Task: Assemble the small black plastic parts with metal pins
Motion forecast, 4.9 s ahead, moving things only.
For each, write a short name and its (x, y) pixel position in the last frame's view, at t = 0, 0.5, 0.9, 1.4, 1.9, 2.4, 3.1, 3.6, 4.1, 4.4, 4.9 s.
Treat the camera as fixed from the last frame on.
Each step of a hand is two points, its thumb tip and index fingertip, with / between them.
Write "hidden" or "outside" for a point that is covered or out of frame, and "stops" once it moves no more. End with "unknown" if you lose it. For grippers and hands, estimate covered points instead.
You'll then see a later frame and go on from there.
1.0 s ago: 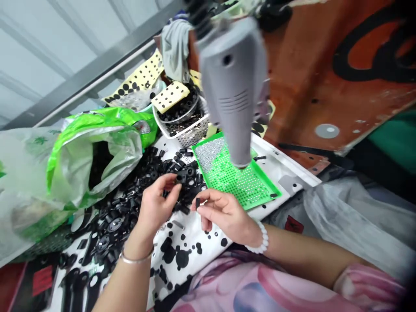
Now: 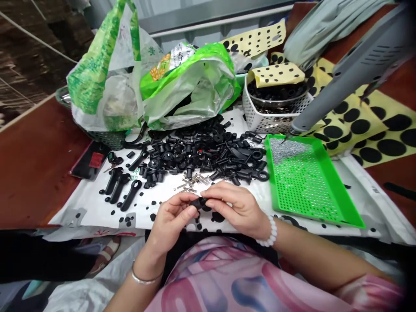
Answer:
black plastic cylindrical sleeve: (197, 204) (197, 205) (199, 213) (197, 208) (198, 209) (202, 214) (207, 218) (196, 213) (190, 212) (191, 214) (200, 213)
small black insert with metal pin: (203, 201) (202, 205) (203, 206) (204, 207) (205, 209) hidden hidden hidden (196, 206) hidden hidden
left hand: (194, 207)/(196, 199) (193, 207)/(196, 201) (195, 210)/(201, 210) (197, 211)/(196, 203) (198, 216)/(198, 206) (200, 218)/(200, 210) (202, 225)/(207, 217) (193, 215)/(198, 204) (192, 215)/(192, 205) (194, 216)/(196, 207) (199, 217)/(202, 209)
right hand: (210, 201)/(200, 198) (209, 205)/(202, 204) (210, 217)/(203, 217) (210, 208)/(206, 208) (209, 209)/(211, 215) (212, 217)/(212, 219) (208, 215)/(217, 226) (197, 215)/(207, 226) (197, 211)/(199, 210) (199, 217)/(195, 214) (206, 218)/(203, 219)

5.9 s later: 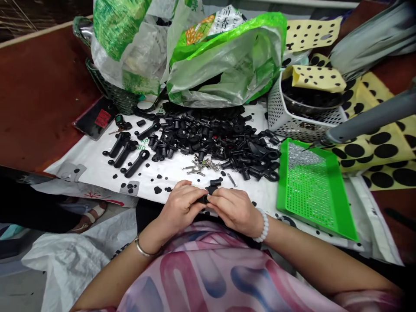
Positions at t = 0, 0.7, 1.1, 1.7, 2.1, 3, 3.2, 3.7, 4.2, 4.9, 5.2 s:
black plastic cylindrical sleeve: (203, 198) (203, 191) (194, 185) (176, 177) (182, 179) (166, 170) (169, 164) stops
black plastic cylindrical sleeve: (215, 182) (215, 182) (215, 182) (215, 182) (215, 182) (215, 182) (215, 182) (215, 181) (205, 180) (211, 188) (216, 191)
small black insert with metal pin: hidden hidden (204, 183) (234, 171) (241, 162) (254, 147) (251, 148) (245, 152) (237, 157) (219, 187) hidden
left hand: (205, 201)/(209, 195) (201, 192)/(206, 186) (199, 189)/(200, 181) (182, 180)/(184, 172) (185, 184)/(185, 174) (171, 173)/(168, 163) (172, 171)/(167, 160) (218, 183)/(220, 178) (204, 185)/(208, 175) (211, 193)/(215, 183) (213, 197)/(221, 187)
right hand: (212, 204)/(208, 201) (206, 190)/(209, 196) (205, 185)/(202, 188) (237, 173)/(234, 174) (217, 186)/(214, 180) (258, 156)/(255, 153) (235, 178)/(233, 175) (243, 160)/(244, 159) (241, 159)/(237, 158) (221, 190)/(220, 193) (220, 191)/(223, 198)

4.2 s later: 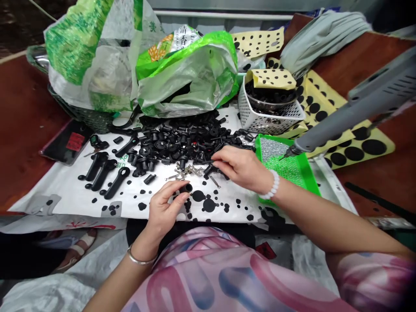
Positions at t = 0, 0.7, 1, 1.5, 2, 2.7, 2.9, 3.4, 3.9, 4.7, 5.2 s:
black plastic cylindrical sleeve: (186, 188) (192, 195) (196, 197) (196, 203) (198, 209) (193, 199) (194, 197) (191, 200) (193, 203) (199, 211) (197, 210)
small black insert with metal pin: (212, 161) (198, 193) hidden hidden hidden hidden (201, 193) (197, 199) hidden hidden (202, 210)
left hand: (185, 193)/(188, 183) (192, 200)/(194, 189) (195, 204)/(199, 193) (197, 209)/(200, 197) (196, 207)/(201, 213) (193, 204)/(197, 195) (187, 200)/(193, 193) (189, 202)/(193, 198) (192, 207)/(197, 197) (198, 208)/(201, 208) (194, 210)/(200, 206)
right hand: (215, 163)/(212, 162) (199, 196)/(200, 199) (200, 197)/(204, 203) (204, 203)/(206, 210) (204, 212)/(205, 212) (198, 200)/(204, 209) (202, 197)/(199, 191) (200, 202)/(197, 203) (201, 202)/(202, 208) (206, 216)/(204, 214) (205, 212)/(204, 216)

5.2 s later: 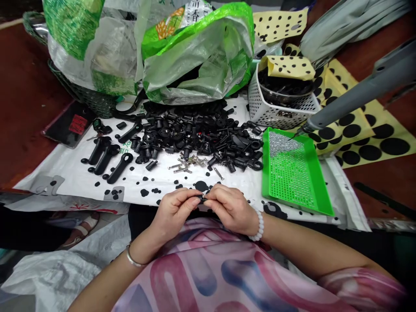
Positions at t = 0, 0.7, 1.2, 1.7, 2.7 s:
black plastic cylindrical sleeve: (200, 198) (198, 198) (161, 178) (151, 171) (162, 168)
small black insert with metal pin: (205, 199) (212, 184) (216, 174) hidden hidden
left hand: (197, 198)/(203, 196) (197, 201)/(203, 195) (163, 181)/(161, 172) (157, 173)/(152, 166) (236, 152)/(235, 147)
right hand: (209, 201)/(207, 205) (203, 199)/(206, 204) (217, 176)/(217, 177) (225, 158)/(226, 161) (237, 198)/(226, 184)

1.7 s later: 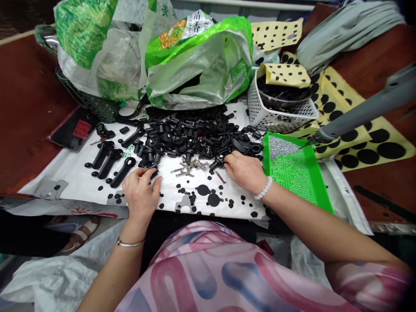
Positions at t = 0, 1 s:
black plastic cylindrical sleeve: (154, 175) (165, 173)
left hand: (159, 177)/(154, 170) (237, 157)/(236, 152)
right hand: (226, 162)/(227, 165) (239, 202)/(228, 188)

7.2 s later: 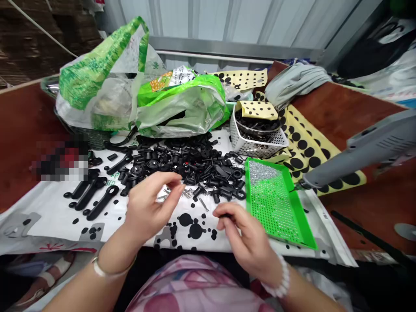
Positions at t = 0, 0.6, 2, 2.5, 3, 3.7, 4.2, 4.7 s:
small black insert with metal pin: (221, 216) hidden (205, 206) (192, 215) (196, 216) (200, 228) hidden hidden
round black plastic disc: hidden hidden (193, 193) (187, 203) (175, 205) (203, 190) hidden hidden
right hand: (229, 221)/(220, 215) (220, 215)/(212, 210) (206, 210)/(205, 206) (198, 214)/(193, 210) (204, 220)/(198, 216) (209, 233)/(201, 228) (211, 238)/(204, 231) (212, 240)/(205, 232)

